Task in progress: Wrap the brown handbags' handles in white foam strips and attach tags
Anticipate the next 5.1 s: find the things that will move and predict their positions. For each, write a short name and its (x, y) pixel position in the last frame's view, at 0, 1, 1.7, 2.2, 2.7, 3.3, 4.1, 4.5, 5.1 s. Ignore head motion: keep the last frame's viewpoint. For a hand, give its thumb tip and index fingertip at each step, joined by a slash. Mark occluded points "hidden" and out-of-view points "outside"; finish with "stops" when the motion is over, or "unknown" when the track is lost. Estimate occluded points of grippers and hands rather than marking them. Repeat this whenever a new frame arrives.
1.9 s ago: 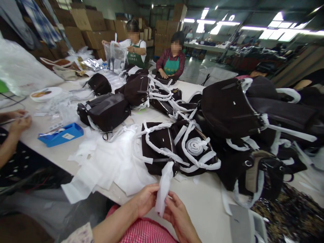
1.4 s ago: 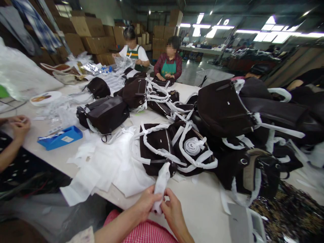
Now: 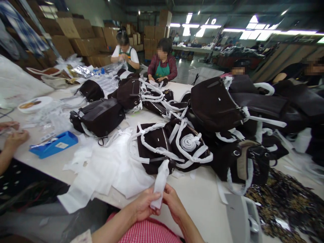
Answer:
piece of clear tape: hidden hidden hidden outside (228, 242) (171, 213) (166, 211) (168, 210) hidden
left hand: (162, 193)/(163, 192) (164, 196)/(160, 192) (168, 200)/(162, 193) (166, 198)/(160, 192) (161, 201)/(161, 191) (161, 201)/(161, 191) (159, 202)/(161, 192) (158, 192)/(160, 192) (153, 190)/(147, 187)
right hand: (157, 191)/(155, 188) (213, 200)/(209, 196) (259, 233)/outside outside (191, 225)/(194, 237) (159, 197)/(166, 208) (158, 196)/(164, 206) (158, 196)/(163, 204) (152, 194)/(152, 191)

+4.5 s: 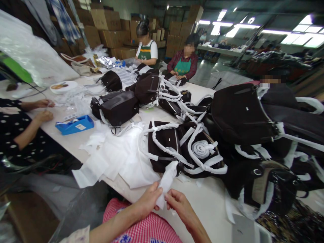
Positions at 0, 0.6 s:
left hand: (165, 190)/(166, 190) (159, 187)/(153, 183)
right hand: (164, 194)/(167, 203) (157, 190)/(157, 187)

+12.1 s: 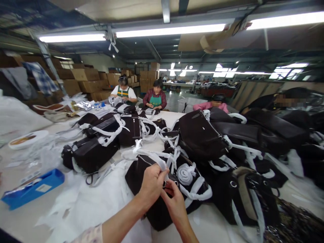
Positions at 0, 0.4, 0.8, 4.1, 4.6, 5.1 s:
dark brown handbag with foam-wrapped handles: (152, 189) (154, 189) (160, 183) (150, 182) stops
white foam sheet: hidden hidden hidden (172, 236) (184, 218) (165, 223)
leopard-print charm tag: hidden (163, 184) hidden (158, 196) (154, 201) (156, 204)
left hand: (168, 170)/(169, 174) (163, 165)/(164, 168) (163, 157)/(163, 161) (163, 180)/(168, 192) (165, 192)/(163, 191) (166, 195)/(162, 193)
right hand: (161, 187)/(164, 180) (167, 186)/(167, 187) unknown

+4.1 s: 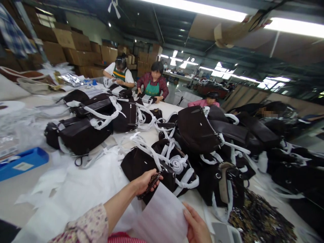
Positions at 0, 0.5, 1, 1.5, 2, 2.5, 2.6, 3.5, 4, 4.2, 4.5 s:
white foam sheet: (163, 217) (175, 203) (156, 205) (149, 209) (152, 204) (154, 205) (154, 205) (149, 213) (155, 213) stops
leopard-print charm tag: (152, 183) (148, 187) (150, 189) (149, 192) (150, 194) (150, 198) (150, 200) (157, 208) (159, 208) (162, 203) (156, 210)
left hand: (159, 168)/(162, 180) (160, 179)/(157, 179) (160, 182)/(156, 180) (158, 184)/(154, 181) (157, 186)/(154, 181) (158, 190)/(153, 184) (159, 192)/(153, 186) (153, 184)/(149, 193) (160, 195)/(163, 189) (163, 193)/(164, 188) (165, 193)/(164, 192)
right hand: (184, 208)/(182, 205) (181, 213)/(178, 202) (163, 202)/(161, 199) (158, 199)/(152, 200) (163, 189)/(159, 185) (163, 192)/(158, 189) (162, 194)/(156, 192) (162, 192)/(163, 191) (164, 194)/(167, 191) (163, 197)/(165, 192) (161, 197)/(163, 193)

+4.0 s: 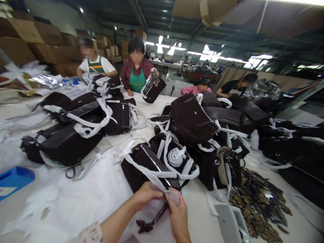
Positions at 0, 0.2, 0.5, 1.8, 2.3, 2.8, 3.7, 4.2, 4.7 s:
leopard-print charm tag: (163, 209) (165, 204) (160, 213) (161, 205) (160, 207) (158, 206) (159, 204) (158, 204) (161, 204)
left hand: (163, 197)/(165, 189) (166, 194)/(166, 187) (168, 193)/(166, 191) (168, 194)/(170, 191) (168, 193)/(170, 190) (170, 193)/(169, 191) (170, 190)/(168, 191) (167, 189)/(168, 190) (167, 189)/(168, 188)
right hand: (167, 193)/(169, 189) (166, 197)/(167, 191) (164, 197)/(166, 192) (168, 193)/(171, 189) (166, 203)/(170, 195) (170, 196)/(165, 198) (170, 187)/(166, 195) (167, 188)/(167, 199) (167, 189)/(168, 195)

